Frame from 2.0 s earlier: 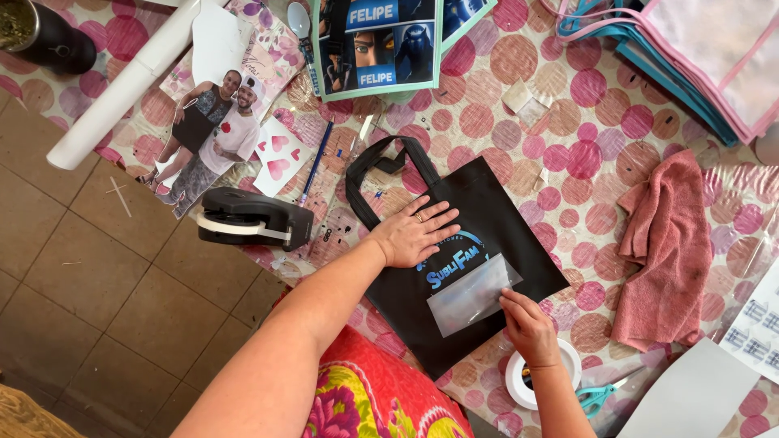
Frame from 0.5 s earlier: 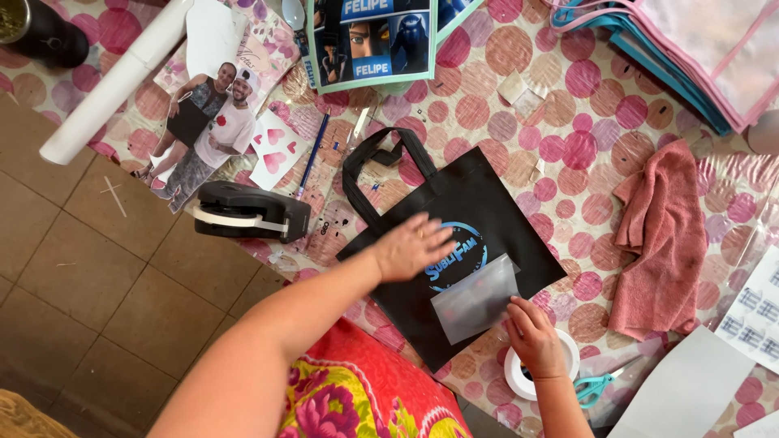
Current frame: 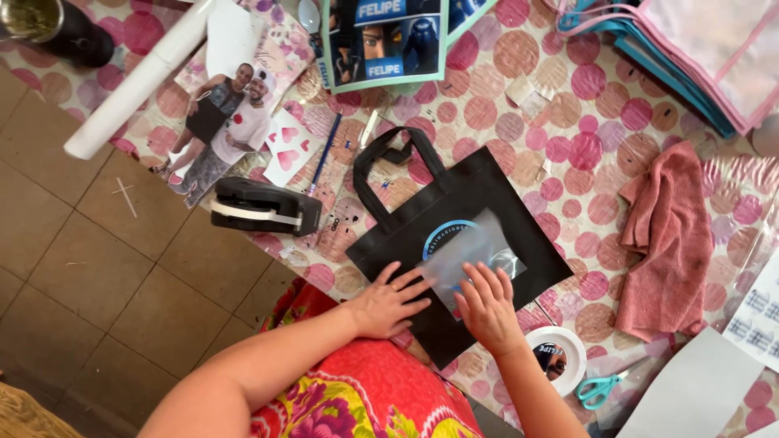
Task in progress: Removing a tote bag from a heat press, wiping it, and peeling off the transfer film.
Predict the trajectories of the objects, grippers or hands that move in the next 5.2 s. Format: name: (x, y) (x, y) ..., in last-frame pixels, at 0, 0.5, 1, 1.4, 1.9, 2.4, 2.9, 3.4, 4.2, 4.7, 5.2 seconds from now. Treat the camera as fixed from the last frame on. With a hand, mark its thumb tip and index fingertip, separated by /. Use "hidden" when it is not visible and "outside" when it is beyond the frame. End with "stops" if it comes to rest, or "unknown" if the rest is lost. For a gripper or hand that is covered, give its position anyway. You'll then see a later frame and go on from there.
translucent transfer film: (469, 258) (483, 254) (482, 255) (483, 256) (486, 256) (486, 256) (487, 257) (489, 255) (494, 255) stops
left hand: (411, 324)/(429, 304) (424, 316)/(438, 296) (416, 320)/(436, 313) (415, 320)/(437, 314) (415, 321)/(437, 313) (417, 321)/(437, 313) (415, 320)/(437, 313) (415, 321)/(437, 313) (417, 321)/(437, 314) (418, 322)/(437, 313) (446, 310)/(468, 301)
right hand: (454, 294)/(461, 283) (445, 300)/(452, 300) (454, 299)/(459, 300) (459, 300)/(463, 301) (468, 299)/(472, 301) (472, 298)/(477, 301) (481, 295)/(486, 297) (488, 293)/(491, 293) (499, 291)/(502, 289) (505, 289)/(507, 288) (507, 289)/(510, 286)

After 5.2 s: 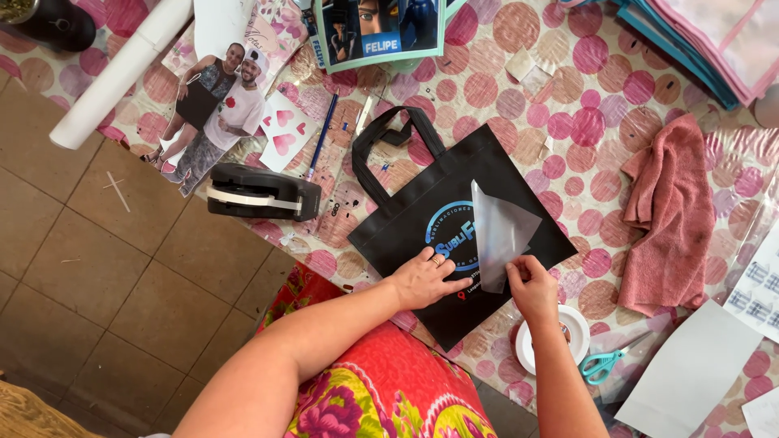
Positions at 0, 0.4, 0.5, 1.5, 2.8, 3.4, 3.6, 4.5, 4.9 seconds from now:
translucent transfer film: (502, 235) (501, 234) (501, 234) (508, 233) (518, 230) (526, 227) (526, 227) (536, 223) (540, 223)
left hand: (448, 291)/(470, 281) (448, 290)/(468, 270) (448, 291)/(470, 275) (446, 292)/(467, 262) stops
right hand: (509, 268)/(512, 266) (508, 268)/(511, 266) (508, 268)/(511, 264) (521, 264)/(524, 262) (536, 258)/(538, 256) (544, 257)/(546, 255) (547, 255)/(549, 253) (558, 253)/(561, 251) (563, 252)/(567, 251)

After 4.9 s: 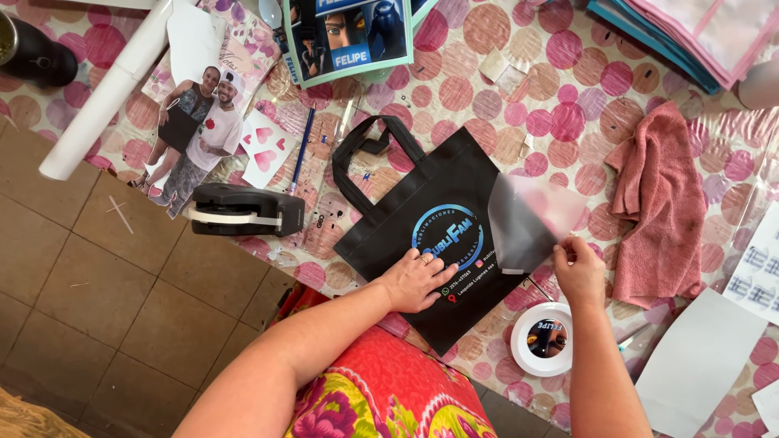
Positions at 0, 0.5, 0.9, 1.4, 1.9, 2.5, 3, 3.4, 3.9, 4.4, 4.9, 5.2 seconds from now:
translucent transfer film: (532, 220) (539, 218) (544, 217) (550, 218) (543, 218) (477, 239) (457, 245) (459, 247) (462, 247) (461, 254) (456, 252) (456, 248)
left hand: (439, 296)/(458, 266) (438, 296)/(457, 265) (438, 296)/(457, 265) (438, 297)/(457, 265) (446, 292)/(461, 262) (444, 199)/(435, 191) (446, 233)/(449, 190) (444, 232)/(451, 194) (446, 232)/(453, 195) (446, 236)/(451, 205) (444, 236)/(451, 207) (444, 235)/(449, 200)
right hand: (557, 248)/(561, 247) (568, 248)/(572, 247) (573, 246)/(578, 244) (581, 244)/(586, 242) (576, 246)/(581, 243) (487, 285)/(493, 271) (496, 249)/(500, 251) (495, 248)/(502, 252) (497, 250)/(503, 252) (507, 257)/(516, 241) (505, 256)/(502, 250) (504, 255)/(501, 249)

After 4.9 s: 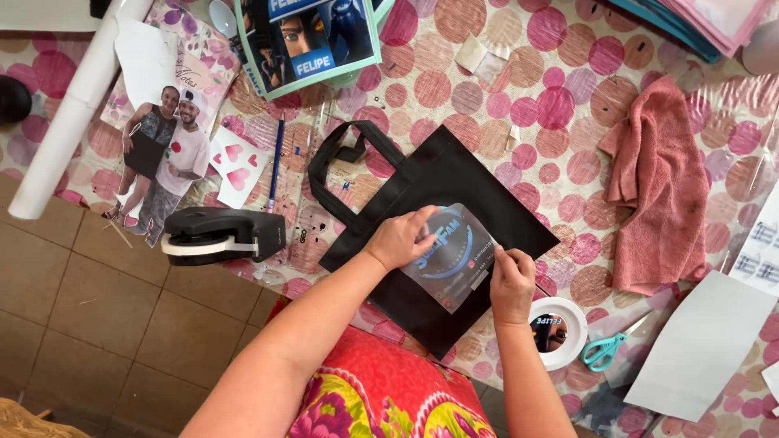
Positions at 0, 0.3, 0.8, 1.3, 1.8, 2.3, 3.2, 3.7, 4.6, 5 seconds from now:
left hand: (435, 239)/(439, 209) (435, 238)/(437, 202) (486, 272)/(501, 243) (500, 260)/(499, 249) (501, 262)/(498, 249) (495, 250)/(492, 249) (487, 251)/(484, 249) (483, 252)/(481, 249) (475, 257)/(475, 254) (467, 263)/(466, 260)
right hand: (500, 255)/(496, 250) (498, 255)/(495, 249) (514, 259)/(507, 247) (522, 250)/(518, 240) (523, 249)/(519, 239) (524, 249)/(521, 239) (523, 250)/(520, 239) (523, 250)/(520, 239) (501, 248)/(521, 239) (493, 249)/(516, 238)

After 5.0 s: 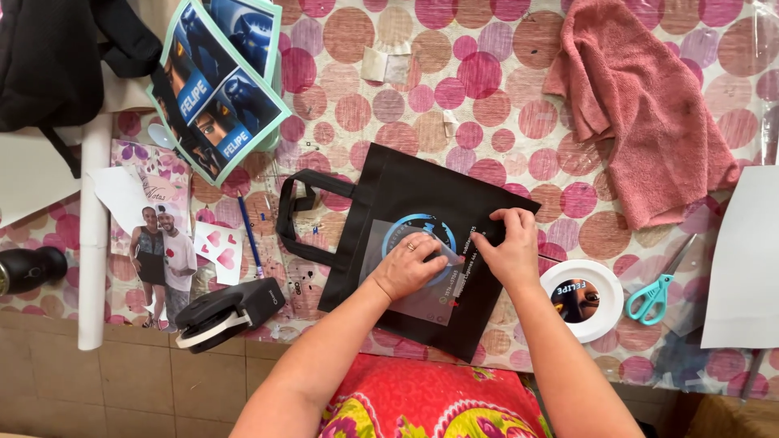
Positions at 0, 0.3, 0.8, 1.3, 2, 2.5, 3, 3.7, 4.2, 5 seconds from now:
right hand: (475, 237)/(494, 218) (476, 237)/(495, 219) (478, 238)/(496, 219) (479, 233)/(497, 220) (474, 235)/(494, 221) (489, 224)/(503, 221) (474, 235)/(494, 224) (476, 234)/(504, 223) (495, 215)/(511, 212) (492, 258)/(469, 238)

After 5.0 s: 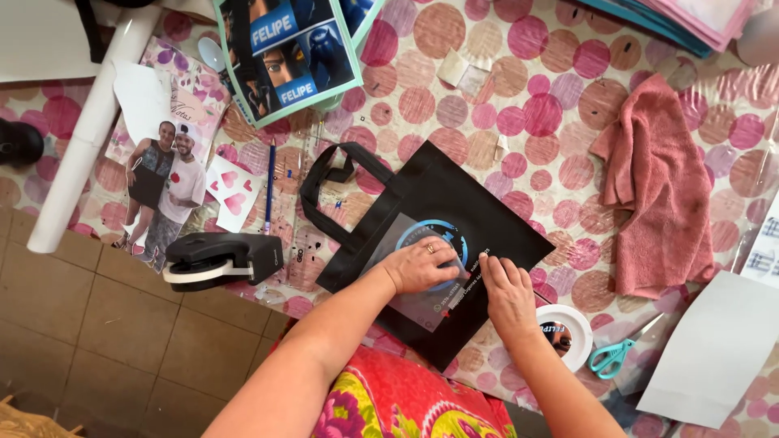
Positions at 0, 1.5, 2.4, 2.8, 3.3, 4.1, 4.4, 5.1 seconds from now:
black tote bag with blue logo: (436, 257) (436, 257) (436, 257) (436, 257) (438, 253) (440, 271) (435, 282) (435, 282)
translucent transfer film: (414, 271) (417, 274) (384, 303) (609, 216) (624, 227) stops
small white plate with printed picture: (554, 339) (554, 339) (554, 339) (554, 339) (554, 339) (554, 339) (552, 339) (613, 347)
left hand: (455, 274)/(457, 271) (455, 276)/(456, 275) (407, 321)/(409, 314) (352, 315)/(352, 314) (353, 271)/(350, 266) (345, 297)/(333, 276) (349, 300)/(339, 286) (321, 282)/(330, 268)
right hand: (496, 280)/(482, 255) (512, 281)/(498, 250) (426, 295)/(432, 280) (634, 263)/(638, 267) (527, 261)/(532, 246) (510, 347)/(528, 329) (513, 347)/(523, 328) (654, 391)/(670, 386)

